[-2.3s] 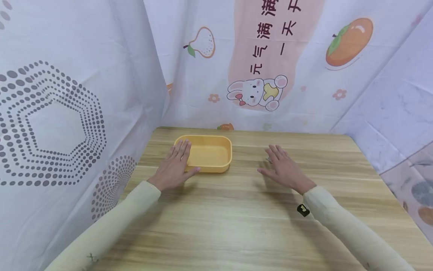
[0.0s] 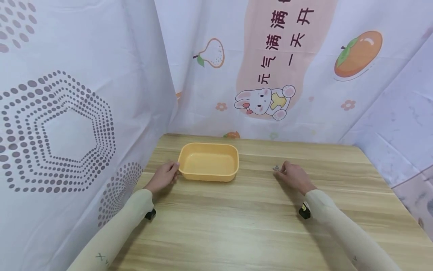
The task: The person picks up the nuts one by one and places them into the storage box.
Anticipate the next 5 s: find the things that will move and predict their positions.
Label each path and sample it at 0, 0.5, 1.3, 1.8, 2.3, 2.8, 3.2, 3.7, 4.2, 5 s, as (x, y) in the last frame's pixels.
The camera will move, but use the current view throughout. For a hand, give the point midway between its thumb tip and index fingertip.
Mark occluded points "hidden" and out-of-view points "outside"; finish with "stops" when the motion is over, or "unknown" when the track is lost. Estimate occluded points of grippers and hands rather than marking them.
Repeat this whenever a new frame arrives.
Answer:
right hand: (279, 174) (279, 174) (279, 173) (280, 173) (283, 174) (283, 173) (281, 171) (278, 169) (277, 167) (271, 166)

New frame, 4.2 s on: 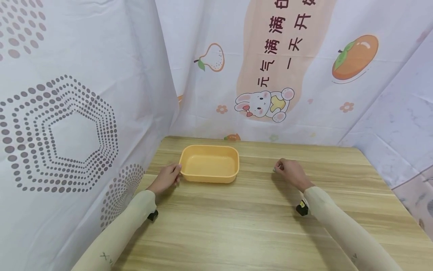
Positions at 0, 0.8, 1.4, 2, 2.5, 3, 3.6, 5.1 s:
small metal nut: (275, 167) (270, 166) (267, 166) (263, 164) (259, 164) (256, 164) (253, 164) (242, 164)
right hand: (277, 169) (271, 168) (267, 168) (263, 166) (260, 166) (256, 166) (252, 166) (242, 166)

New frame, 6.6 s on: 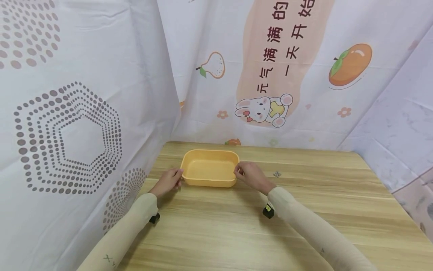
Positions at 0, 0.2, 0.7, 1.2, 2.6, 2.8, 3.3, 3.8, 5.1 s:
small metal nut: (235, 172) (235, 172) (235, 173) (213, 179) stops
right hand: (234, 174) (235, 174) (235, 176) (235, 176) (249, 172) (253, 171) (265, 171) (276, 171) (281, 176)

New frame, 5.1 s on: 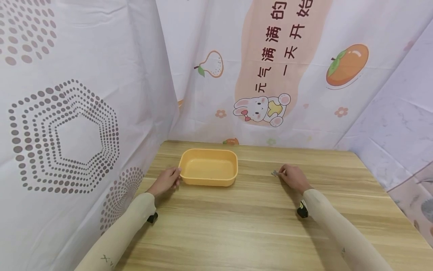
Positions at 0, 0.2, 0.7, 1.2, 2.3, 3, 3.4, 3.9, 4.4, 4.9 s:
small metal nut: hidden hidden hidden hidden hidden (273, 170) (271, 168) (268, 168) (266, 167) (263, 167)
right hand: (279, 175) (278, 176) (278, 175) (279, 175) (279, 174) (275, 172) (273, 171) (269, 170) (267, 170) (265, 169)

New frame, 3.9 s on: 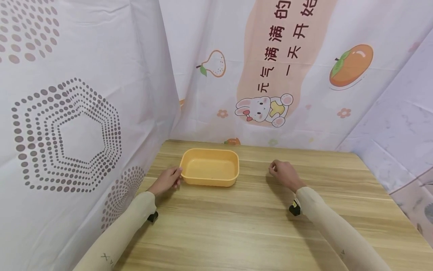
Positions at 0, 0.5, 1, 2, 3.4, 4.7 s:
small metal nut: (270, 168) (268, 168) (265, 167) (261, 167) (251, 167) (244, 169)
right hand: (271, 170) (268, 170) (266, 169) (261, 169) (250, 170) (243, 172)

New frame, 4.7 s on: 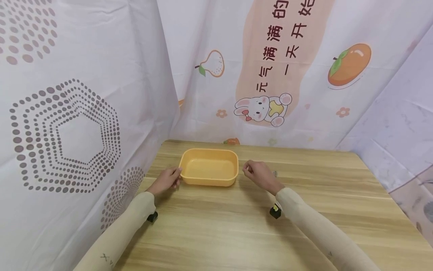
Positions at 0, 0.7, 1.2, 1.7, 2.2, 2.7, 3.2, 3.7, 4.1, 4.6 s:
small metal nut: (244, 169) (240, 169) (237, 170) (236, 172) (235, 173) (214, 165) stops
right hand: (243, 171) (239, 172) (236, 173) (235, 174) (234, 175) (238, 174) (249, 173) (260, 173) (267, 173) (273, 173)

